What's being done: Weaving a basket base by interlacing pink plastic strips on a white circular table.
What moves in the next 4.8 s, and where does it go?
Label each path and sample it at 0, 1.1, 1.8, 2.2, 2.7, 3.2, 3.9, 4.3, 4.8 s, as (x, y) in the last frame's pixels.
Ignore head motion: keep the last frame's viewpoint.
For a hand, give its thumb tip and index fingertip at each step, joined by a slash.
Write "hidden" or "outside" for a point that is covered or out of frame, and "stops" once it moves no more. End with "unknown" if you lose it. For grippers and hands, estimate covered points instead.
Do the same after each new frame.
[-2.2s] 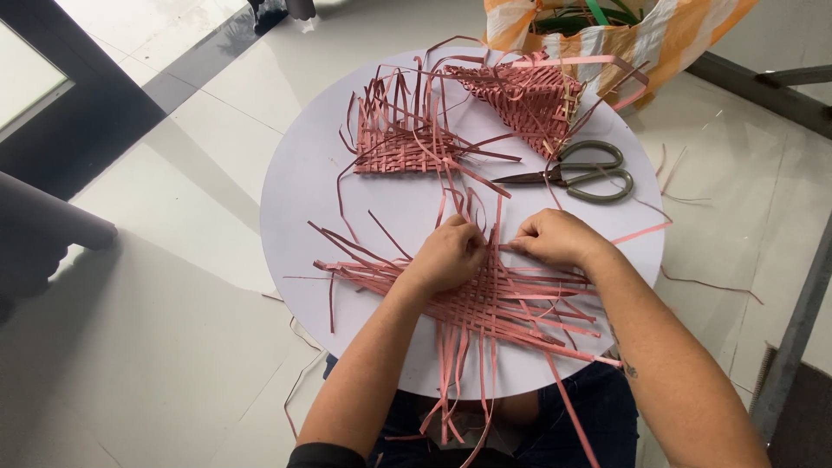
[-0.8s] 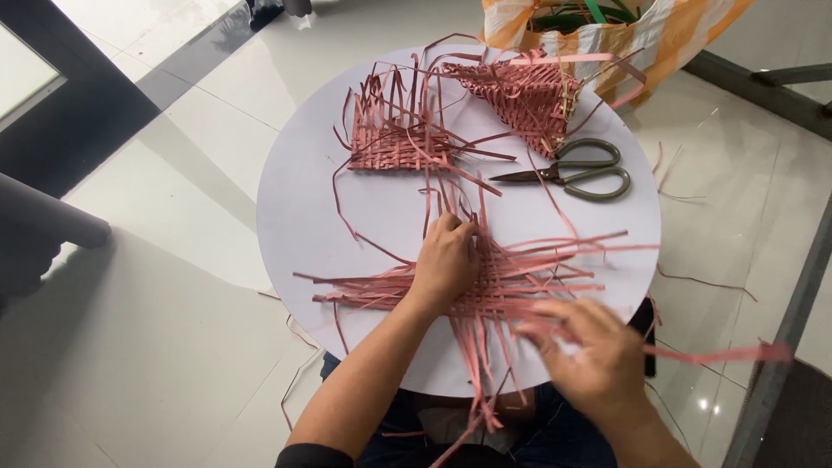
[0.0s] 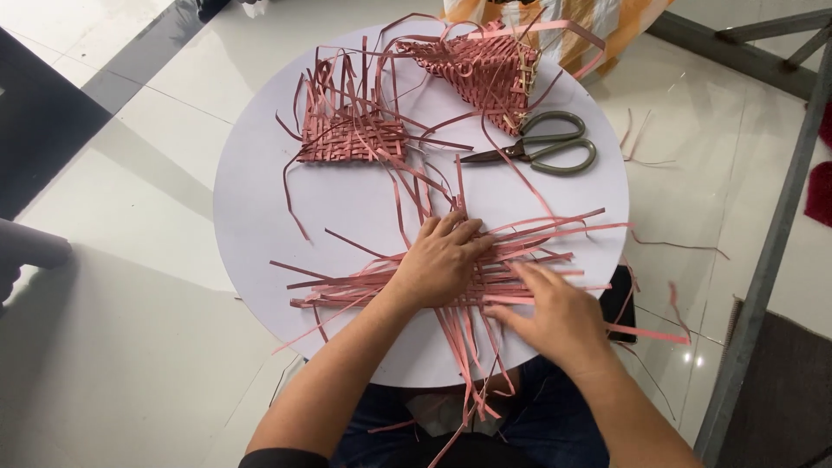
flat pink woven basket base: (462, 277) (475, 278) (472, 280) (469, 282) (468, 281) (473, 279) stops
left hand: (470, 257)/(492, 242) (469, 258)/(484, 244) (474, 259)/(487, 248) (473, 264)/(486, 251) (476, 265)/(482, 252) (493, 258)/(483, 253) (492, 258)/(487, 253) (496, 256)/(490, 253) (485, 260)/(490, 249)
right hand: (492, 315)/(513, 266) (502, 296)/(510, 269) (491, 305)/(498, 277) (493, 305)/(498, 278) (498, 306)/(508, 264) (509, 324)/(516, 305) (510, 322)/(505, 302) (505, 315)/(506, 296) (491, 308)/(488, 298)

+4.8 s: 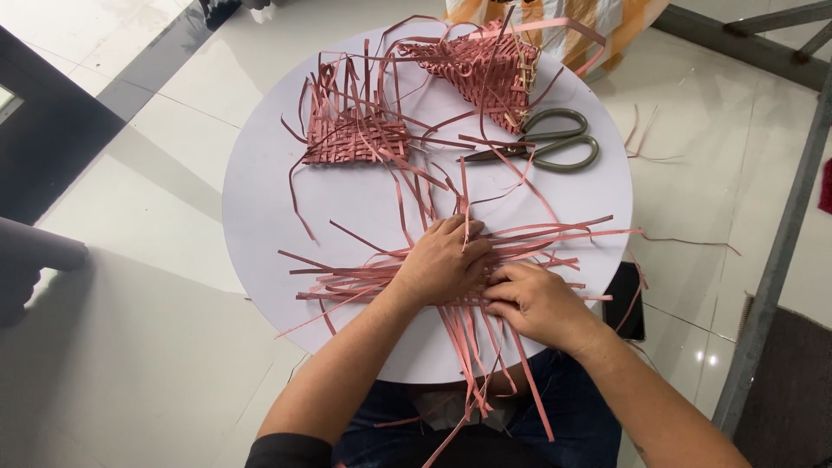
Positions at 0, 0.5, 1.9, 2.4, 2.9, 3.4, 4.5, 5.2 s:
flat pink woven basket base: (472, 277) (452, 274) (428, 278) (423, 281) (428, 276) stops
left hand: (482, 260)/(488, 248) (435, 309)/(435, 300) (402, 320)/(402, 298) (432, 326)/(415, 324) (426, 296)/(407, 294) (424, 299)/(406, 295) (425, 293)/(403, 289) (426, 292)/(400, 289)
right hand: (488, 307)/(486, 297) (485, 301)/(485, 299) (436, 277)/(430, 251) (435, 269)/(432, 254) (433, 270)/(434, 255) (429, 272)/(425, 248) (430, 270)/(435, 248) (433, 274)/(426, 249)

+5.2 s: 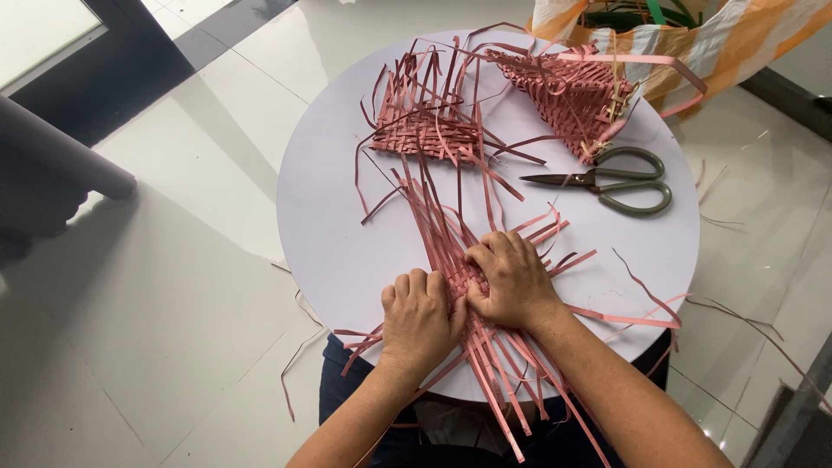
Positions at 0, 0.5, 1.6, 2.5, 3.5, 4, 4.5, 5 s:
flat pink woven basket base: (468, 285) (467, 285) (470, 301) (475, 300) (477, 302) stops
left hand: (463, 302)/(438, 293) (463, 307)/(441, 297) (417, 271)/(415, 242) (433, 309)/(445, 305) (466, 306)/(469, 305) (467, 312)/(469, 308) (466, 324)/(471, 313) (466, 319)/(467, 313)
right hand: (473, 286)/(472, 259) (472, 285)/(478, 266) (470, 320)/(486, 274) (506, 295)/(499, 289) (493, 303)/(488, 295) (500, 299)/(493, 301) (504, 317)/(502, 314) (502, 315)/(501, 311)

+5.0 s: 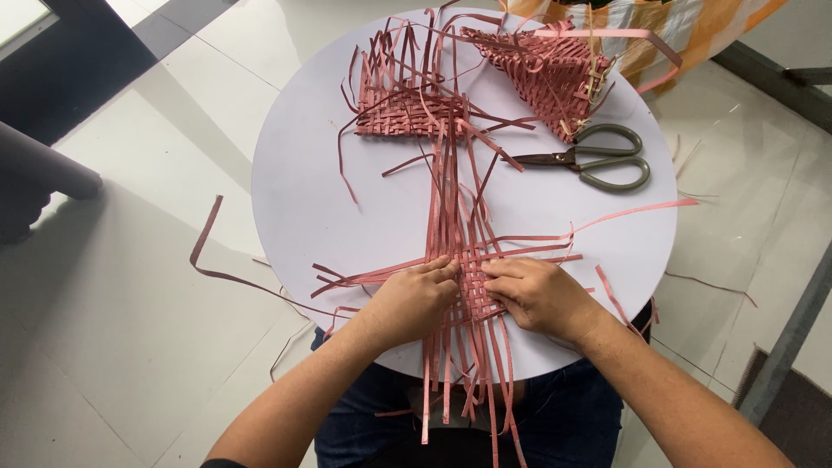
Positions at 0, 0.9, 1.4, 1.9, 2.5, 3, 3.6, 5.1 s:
flat pink woven basket base: (465, 286) (449, 287) (446, 288) (448, 288) (443, 287) stops
left hand: (452, 300)/(453, 294) (427, 299)/(433, 290) (410, 304)/(421, 294) (412, 302)/(423, 296) (408, 319)/(414, 303) (402, 320)/(408, 308) (398, 311)/(413, 303) (438, 298)/(449, 294)
right hand: (488, 294)/(487, 290) (446, 302)/(445, 291) (445, 296)/(445, 292) (447, 297)/(448, 295) (451, 303)/(447, 293) (447, 306)/(444, 296) (445, 304)/(442, 298) (470, 291)/(467, 287)

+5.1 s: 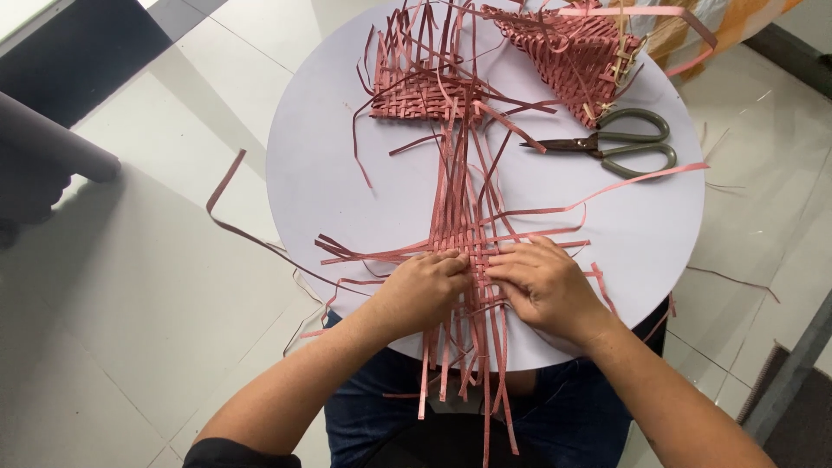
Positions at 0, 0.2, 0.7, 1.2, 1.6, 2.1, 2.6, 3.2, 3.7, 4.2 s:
flat pink woven basket base: (463, 272) (461, 274) (459, 276) (458, 275) (457, 273) (458, 272) (459, 269) (475, 268) (475, 261) (478, 261)
left hand: (457, 286)/(469, 281) (456, 287)/(460, 281) (446, 310)/(448, 296) (436, 314)/(451, 294) (441, 301)/(452, 293) (413, 306)/(431, 285) (416, 303)/(431, 292) (466, 281)/(478, 255) (478, 281)/(509, 231) (492, 270)/(513, 246)
right hand: (490, 279)/(488, 275) (487, 298)/(485, 294) (482, 305)/(473, 297) (480, 299)/(473, 296) (479, 296)/(475, 294) (477, 297)/(473, 293) (477, 297)/(472, 292) (507, 283)/(514, 259) (501, 281)/(497, 266) (519, 287)/(519, 276)

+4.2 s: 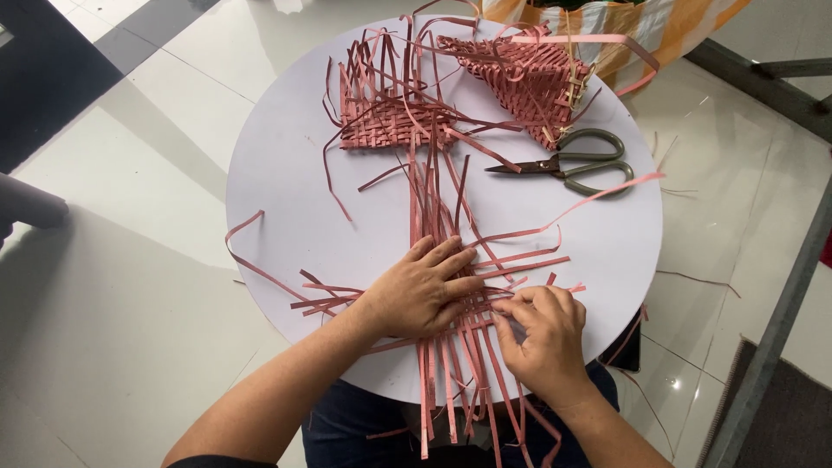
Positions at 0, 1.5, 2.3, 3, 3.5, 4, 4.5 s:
flat pink woven basket base: (452, 296) (452, 299) (471, 285) (487, 273) (491, 273) (483, 274) (479, 274)
left hand: (467, 307)/(486, 279) (469, 305)/(482, 282) (454, 272)/(455, 259) (474, 278)/(465, 261) (476, 268)/(467, 259) (478, 269)/(462, 257) (474, 270)/(460, 257)
right hand: (496, 320)/(495, 308) (486, 347)/(490, 320) (550, 347)/(523, 330) (509, 254)/(505, 245) (509, 255)/(506, 250) (501, 250)/(497, 238) (499, 249)/(498, 244)

